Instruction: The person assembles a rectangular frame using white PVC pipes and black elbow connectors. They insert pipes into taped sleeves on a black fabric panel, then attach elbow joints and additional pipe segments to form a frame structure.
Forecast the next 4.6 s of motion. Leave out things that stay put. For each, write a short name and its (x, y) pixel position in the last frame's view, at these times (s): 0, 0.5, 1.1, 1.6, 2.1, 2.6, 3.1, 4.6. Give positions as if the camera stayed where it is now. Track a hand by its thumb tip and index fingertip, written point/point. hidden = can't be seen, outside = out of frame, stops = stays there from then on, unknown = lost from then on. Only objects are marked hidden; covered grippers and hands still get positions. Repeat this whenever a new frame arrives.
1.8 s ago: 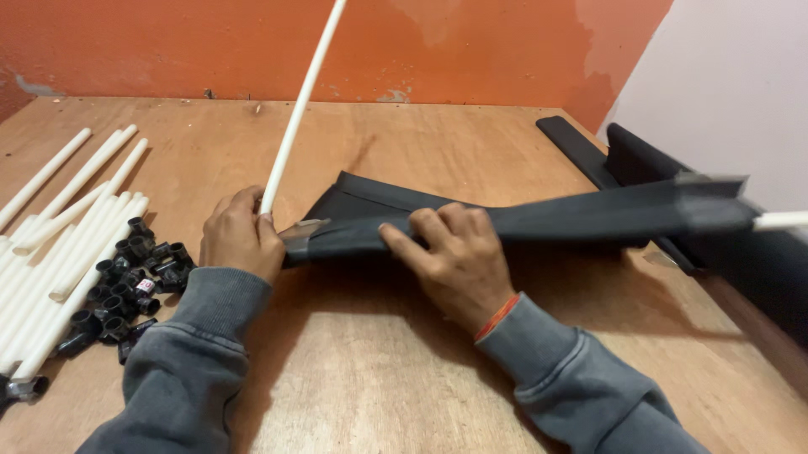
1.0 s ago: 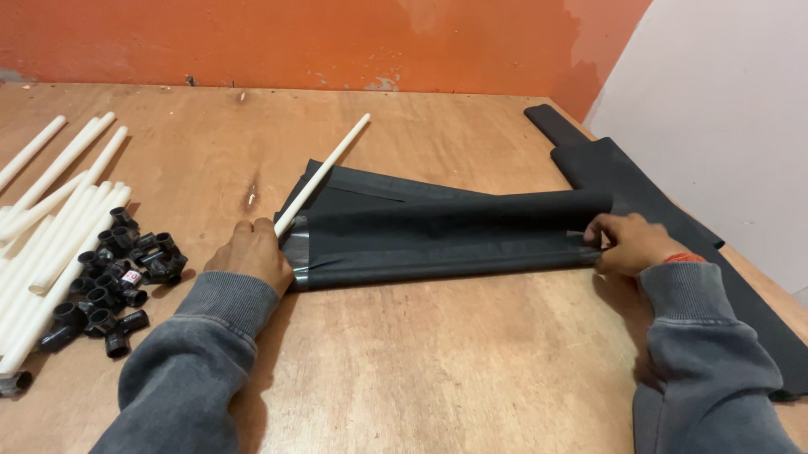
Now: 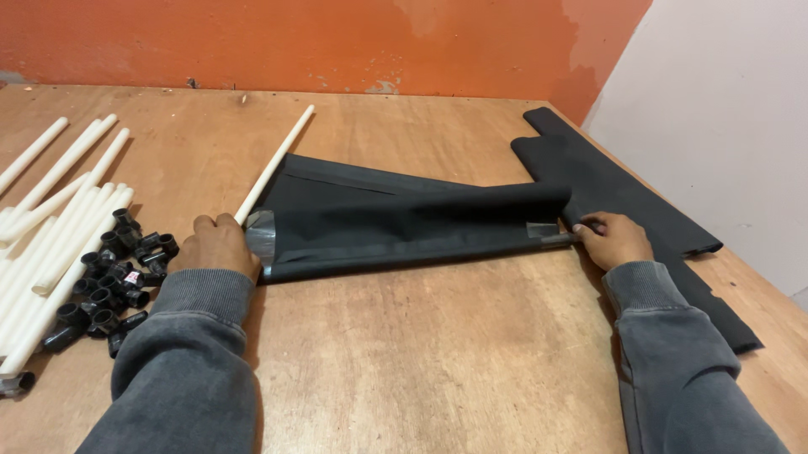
black fabric panel with taped sleeves: (404, 224) (405, 223) (401, 223) (405, 222) (402, 237) (416, 243) stops
white PVC pipe: (274, 166) (276, 160) (270, 136) (292, 174) (288, 163) (216, 137) (169, 190) (126, 177)
white PVC pipe: (423, 257) (420, 257) (419, 259) (422, 259) (414, 282) (456, 297) stops
left hand: (242, 251)/(225, 230) (242, 249)/(226, 228) (235, 239)/(218, 218) (239, 255)/(228, 240) (217, 227)/(202, 234) (120, 212)/(123, 190) (88, 253)/(82, 237) (101, 200)/(124, 170)
right hand: (580, 227)/(585, 219) (614, 226)/(610, 218) (564, 243)/(564, 227) (574, 239)/(576, 233) (485, 245)/(481, 207) (475, 255)/(493, 250) (462, 266)/(450, 237) (434, 263)/(417, 241)

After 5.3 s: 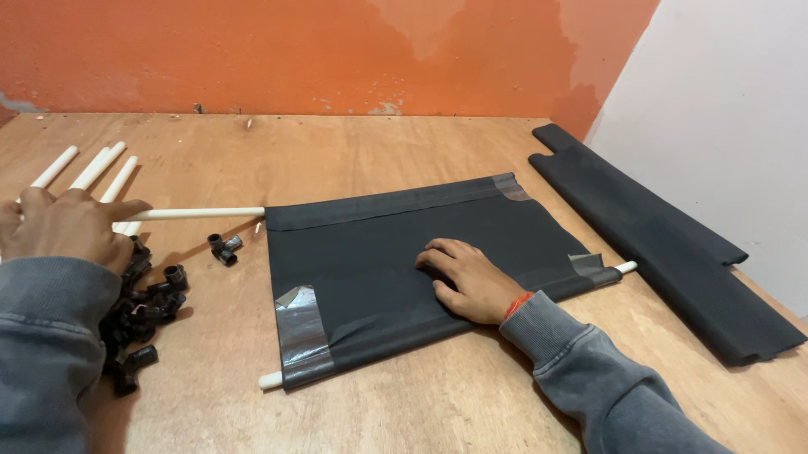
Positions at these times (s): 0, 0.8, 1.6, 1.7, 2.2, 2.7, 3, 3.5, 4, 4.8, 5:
white PVC pipe: (139, 214) (141, 221) (142, 213) (142, 214) (147, 212) (146, 210) (153, 210) (171, 210) (202, 215) (237, 216) (249, 210)
left hand: (110, 231)/(135, 213) (118, 248)/(140, 223) (123, 237)/(137, 211) (135, 236)/(147, 208) (128, 234)/(144, 216) (122, 231)/(141, 210) (129, 230)/(142, 211) (182, 234)/(202, 207) (262, 214)/(277, 172) (257, 212)/(272, 188) (205, 232)/(201, 216)
right hand: (438, 285)/(421, 264) (437, 286)/(420, 263) (435, 285)/(418, 262) (436, 286)/(418, 263) (437, 287)/(420, 264) (438, 285)/(421, 263) (438, 284)/(417, 261) (363, 284)/(347, 249) stops

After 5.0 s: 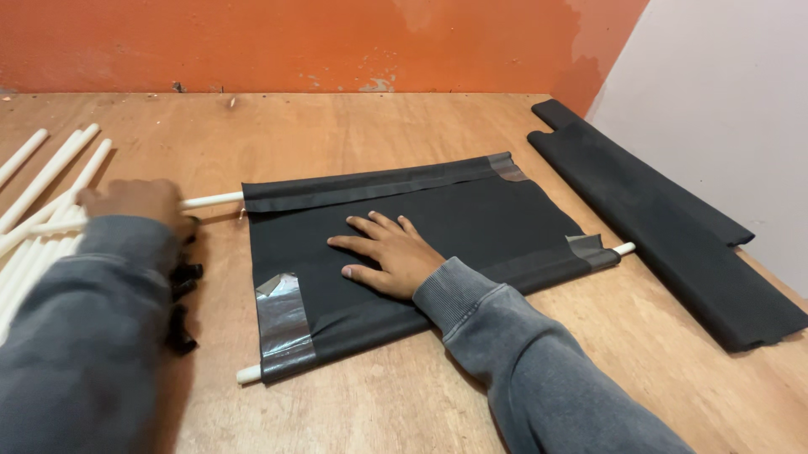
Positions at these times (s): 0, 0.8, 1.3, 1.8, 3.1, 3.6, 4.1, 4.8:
black fabric panel with taped sleeves: (407, 250) (408, 251) (410, 249) (407, 250) (361, 221) (349, 200) (345, 193) (347, 191)
white PVC pipe: (227, 198) (305, 192) (386, 176) (388, 183) (302, 171) (267, 187) stops
white PVC pipe: (452, 309) (452, 309) (452, 309) (452, 309) (435, 234) (429, 174) stops
left hand: (185, 221)/(180, 205) (207, 221)/(201, 213) (240, 204)/(238, 175) (252, 246)/(247, 214) (239, 257)/(238, 221) (302, 278)/(288, 260) (290, 277)/(278, 257) (279, 271)/(271, 248)
right hand: (345, 275)/(332, 241) (345, 274)/(333, 241) (345, 273)/(333, 241) (338, 275)/(331, 248) (383, 326)/(368, 318) (476, 237)/(461, 238) (475, 250)/(470, 225) (469, 258)/(470, 234)

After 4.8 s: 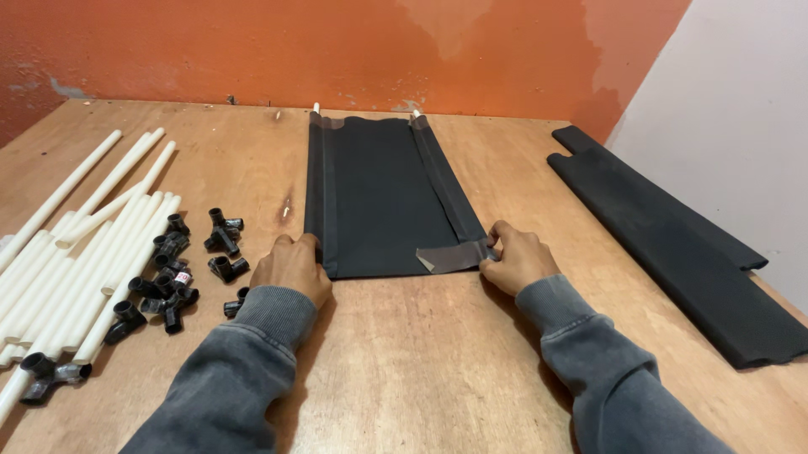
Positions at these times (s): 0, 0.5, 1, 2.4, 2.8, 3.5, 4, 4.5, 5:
left hand: (315, 265)/(308, 244) (312, 260)/(294, 230) (314, 262)/(292, 236) (305, 258)/(287, 246) (298, 249)/(305, 258) (296, 248)/(306, 254) (292, 254)/(299, 257) (319, 251)/(317, 280) (327, 255)/(326, 284)
right hand: (491, 266)/(492, 243) (492, 248)/(496, 234) (487, 246)/(495, 232) (496, 245)/(495, 251) (492, 239)/(490, 251) (486, 248)/(486, 261) (485, 246)/(488, 259) (450, 256)/(465, 244) (324, 297)/(347, 301)

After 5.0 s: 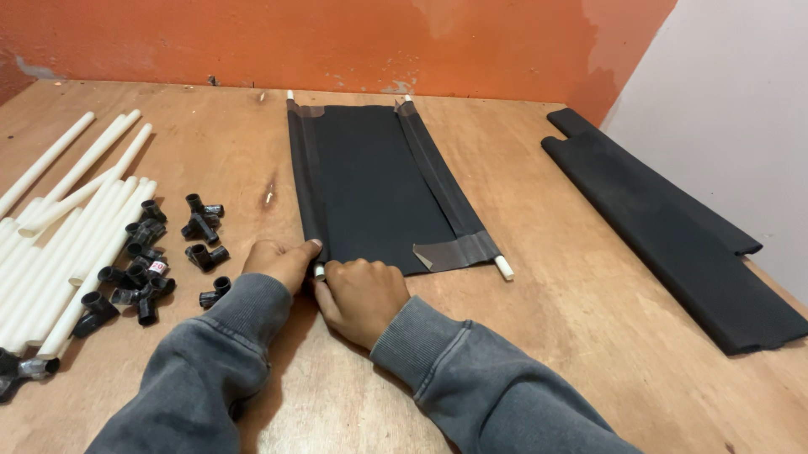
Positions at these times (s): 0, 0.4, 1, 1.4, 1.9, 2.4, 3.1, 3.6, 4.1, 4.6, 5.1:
white PVC pipe: (302, 177) (300, 182) (297, 192) (297, 192) (297, 192) (297, 192) (297, 192) (297, 192) (297, 192) (304, 172) (307, 172)
black elbow connector: (215, 294) (215, 294) (222, 286) (290, 264) (417, 317) (449, 307) (519, 289) (514, 281) (501, 273) (492, 259) (493, 260)
left hand: (317, 242)/(316, 271) (314, 241)/(314, 272) (221, 283)/(210, 260) (281, 265)/(294, 248) (406, 304)/(399, 250) (405, 307)/(415, 286) (439, 311)/(436, 295) (435, 316)/(434, 305) (341, 284)/(305, 246) (301, 251)/(290, 230) (304, 239)/(291, 228)
right hand: (313, 284)/(338, 288) (308, 298)/(335, 305) (501, 225)/(511, 238) (489, 258)/(493, 265) (429, 325)/(410, 296) (459, 313)/(465, 301) (528, 293)/(535, 288) (525, 284)/(532, 282) (510, 280)/(499, 258) (498, 266)/(489, 245) (486, 274)/(489, 247)

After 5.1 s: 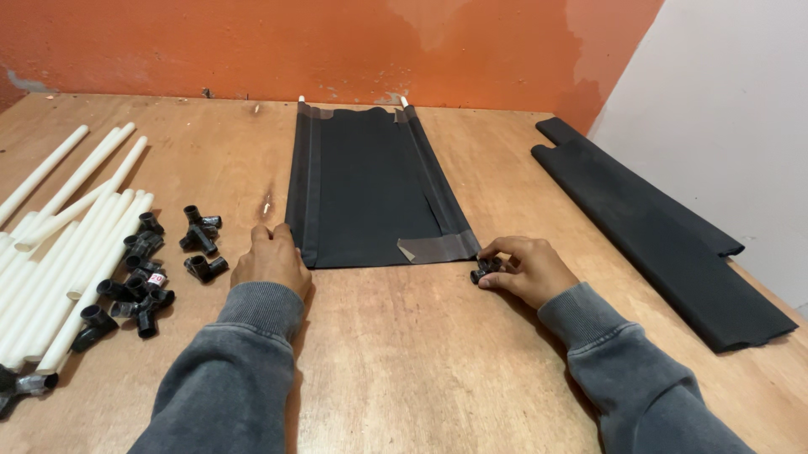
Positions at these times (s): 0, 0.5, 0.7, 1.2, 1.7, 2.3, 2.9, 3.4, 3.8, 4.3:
black elbow connector: (486, 269) (487, 270) (486, 270) (496, 253) (503, 247) (504, 244) stops
left hand: (295, 249)/(282, 238) (295, 250)/(281, 235) (295, 251)/(280, 233) (299, 251)/(283, 231) (302, 255)/(286, 234) (303, 256)/(285, 234) (305, 258)/(280, 245) stops
right hand: (479, 282)/(481, 256) (485, 284)/(483, 258) (482, 283)/(482, 257) (483, 257)/(486, 251) (480, 232)/(483, 253) (481, 223)/(490, 255) (485, 244)/(480, 251) (473, 236)/(489, 255) (478, 242)/(491, 251) (483, 221)/(483, 245)

